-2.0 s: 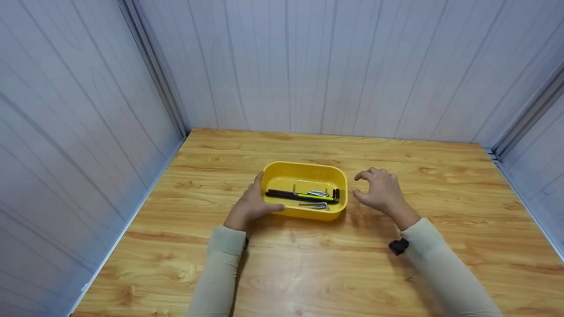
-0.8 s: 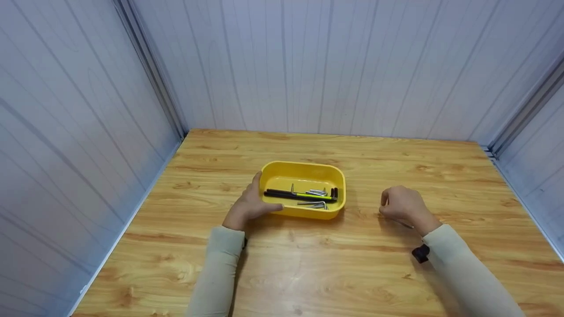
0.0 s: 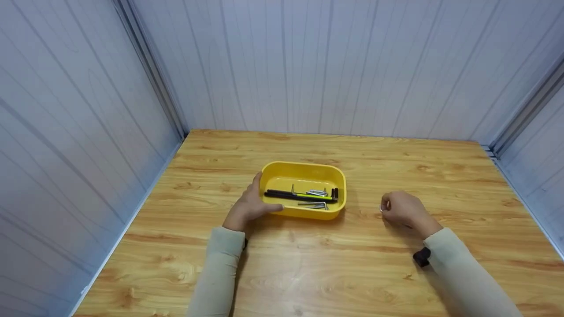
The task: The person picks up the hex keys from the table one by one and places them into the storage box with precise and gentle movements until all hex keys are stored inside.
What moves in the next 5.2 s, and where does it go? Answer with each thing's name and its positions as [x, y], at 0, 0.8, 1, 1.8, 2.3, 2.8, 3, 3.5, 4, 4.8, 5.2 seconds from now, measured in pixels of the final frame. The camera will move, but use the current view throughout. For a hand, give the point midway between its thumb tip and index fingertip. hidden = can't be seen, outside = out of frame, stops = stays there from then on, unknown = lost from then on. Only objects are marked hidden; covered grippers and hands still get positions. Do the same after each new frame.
small silver hex key: [382, 212] [383, 210] [382, 208] [377, 198] [369, 193] [361, 191] [354, 188] [339, 185] [327, 185] [316, 190] [315, 192]
right hand: [381, 211] [382, 211] [381, 209] [375, 199] [369, 196] [360, 193] [354, 191] [338, 188] [326, 188] [314, 193] [314, 195]

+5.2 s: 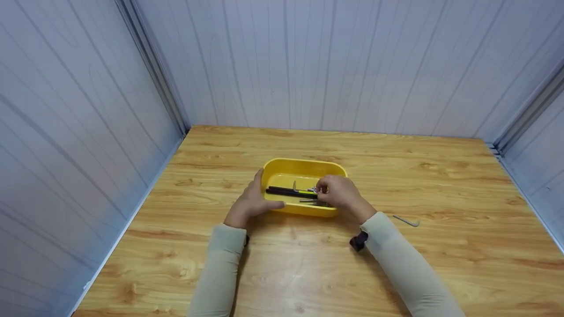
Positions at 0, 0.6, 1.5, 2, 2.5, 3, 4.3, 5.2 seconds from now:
right hand: [316, 193] [318, 196] [321, 198] [321, 196] [317, 192] [312, 187] [327, 180] [345, 183]

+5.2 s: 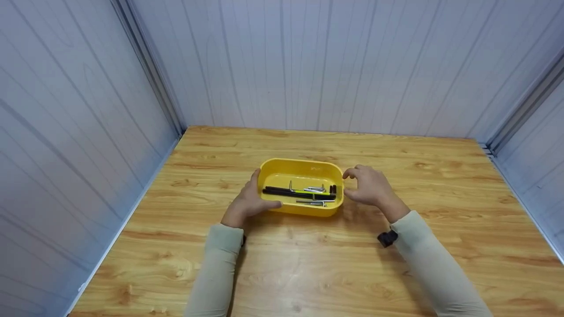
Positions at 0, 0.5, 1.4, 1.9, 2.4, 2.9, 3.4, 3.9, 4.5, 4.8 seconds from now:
long silver hex key: [402, 220] [402, 220] [402, 220] [402, 220] [396, 218] [395, 217] [392, 213] [387, 204] [376, 197] [368, 192]
right hand: [341, 183] [361, 188] [383, 206] [390, 214] [394, 217] [390, 215] [387, 212] [380, 204] [373, 197] [365, 192]

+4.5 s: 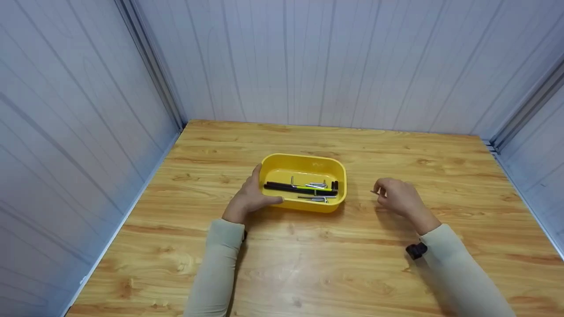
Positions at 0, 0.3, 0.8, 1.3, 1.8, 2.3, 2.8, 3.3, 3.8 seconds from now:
long silver hex key: [378, 194] [370, 188] [354, 181] [339, 180] [325, 182] [315, 185] stops
right hand: [375, 193] [367, 188] [351, 180] [336, 180] [323, 182] [314, 184] [312, 186] stops

